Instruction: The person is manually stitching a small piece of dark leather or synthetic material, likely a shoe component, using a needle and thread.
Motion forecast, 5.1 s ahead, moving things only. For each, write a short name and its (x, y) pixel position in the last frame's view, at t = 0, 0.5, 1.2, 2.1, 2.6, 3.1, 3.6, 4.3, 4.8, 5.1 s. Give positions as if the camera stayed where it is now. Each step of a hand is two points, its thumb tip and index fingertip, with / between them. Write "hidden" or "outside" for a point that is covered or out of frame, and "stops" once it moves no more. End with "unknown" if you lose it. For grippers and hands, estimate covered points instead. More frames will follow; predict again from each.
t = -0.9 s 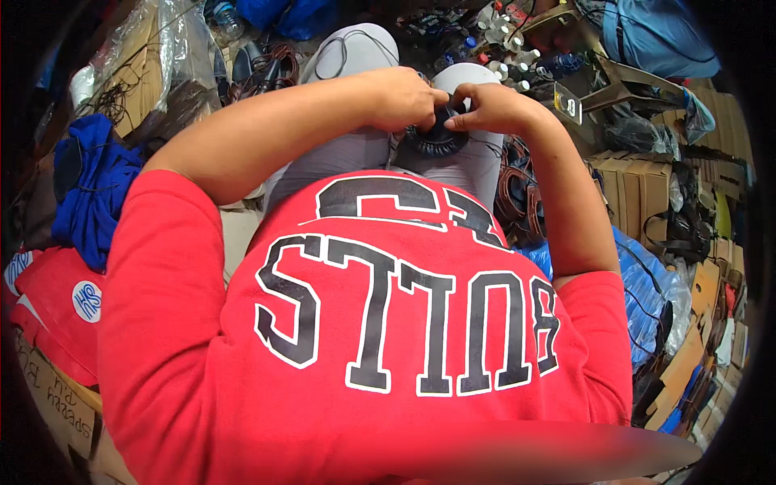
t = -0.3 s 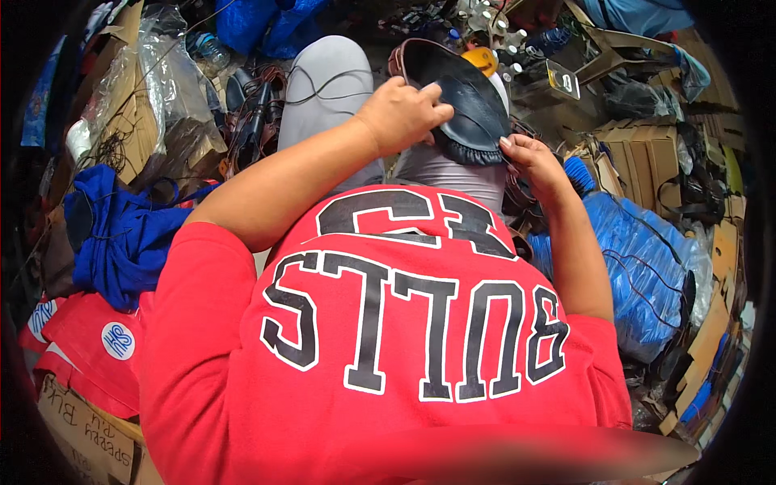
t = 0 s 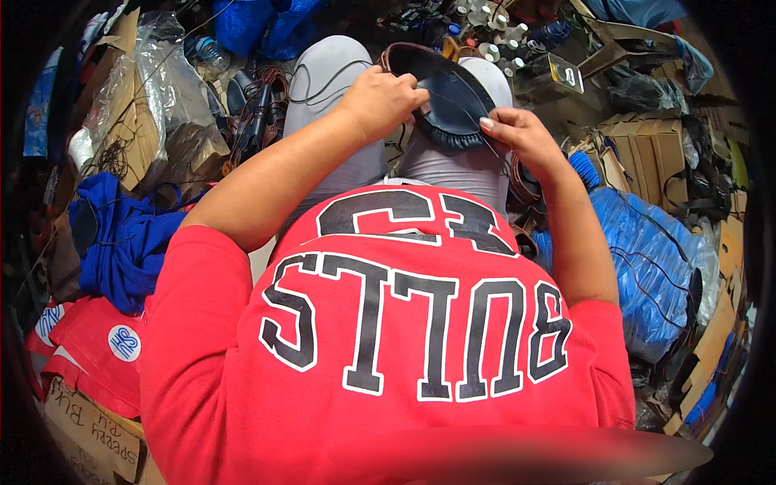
dark leather shoe upper: (444, 97) (450, 110) (437, 116) (432, 114) (436, 117) (434, 117) (437, 111) stops
metal sewing needle: hidden hidden (481, 132) (473, 114) stops
metal sewing needle: hidden hidden hidden hidden hidden hidden hidden (436, 110) (456, 110) (458, 113)
dark stitching thread: (336, 80) (346, 80) (474, 126) (480, 134) (482, 139) (482, 141) (481, 136) (349, 84) stops
left hand: (408, 126)/(419, 104) (430, 148)/(435, 129) (471, 108)/(463, 100) (458, 103)/(464, 105) (455, 111)/(468, 109) (456, 111)/(470, 109) (427, 83)/(443, 79) (423, 113)/(430, 104) (432, 112)/(445, 106) (432, 109)/(447, 106)
right hand: (484, 123)/(493, 138) (481, 120)/(480, 127) (495, 139)/(514, 152) (492, 126)/(485, 118) (489, 128)/(481, 120) (488, 124)/(478, 120) (481, 132)/(475, 116) (484, 138)/(471, 118) (488, 139)/(475, 120) (491, 131)/(475, 119)

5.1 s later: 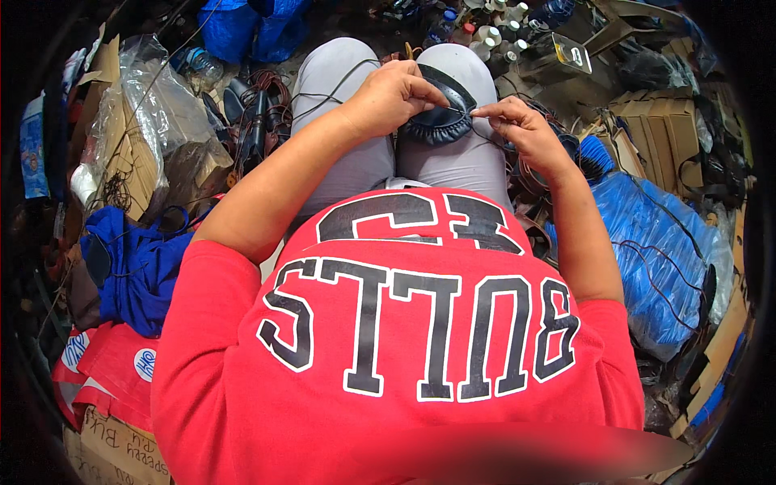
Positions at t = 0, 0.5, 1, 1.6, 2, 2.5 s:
metal sewing needle: (469, 113) (457, 110) (445, 108) (444, 102) (447, 108) hidden
metal sewing needle: (456, 109) (461, 110) (468, 111) (475, 105) (503, 115) hidden
dark stitching thread: (337, 87) (339, 88) (341, 89) (484, 128) stops
left hand: (428, 107)/(444, 103) (437, 109)/(450, 104) (435, 113)/(444, 102) (427, 98)/(430, 91) (437, 107)/(439, 103) (431, 105)/(436, 101)
right hand: (492, 126)/(475, 114) (490, 128)/(473, 114) (481, 126)/(471, 108) (483, 112)/(486, 112) (517, 126)/(516, 129) (481, 113)/(482, 108)

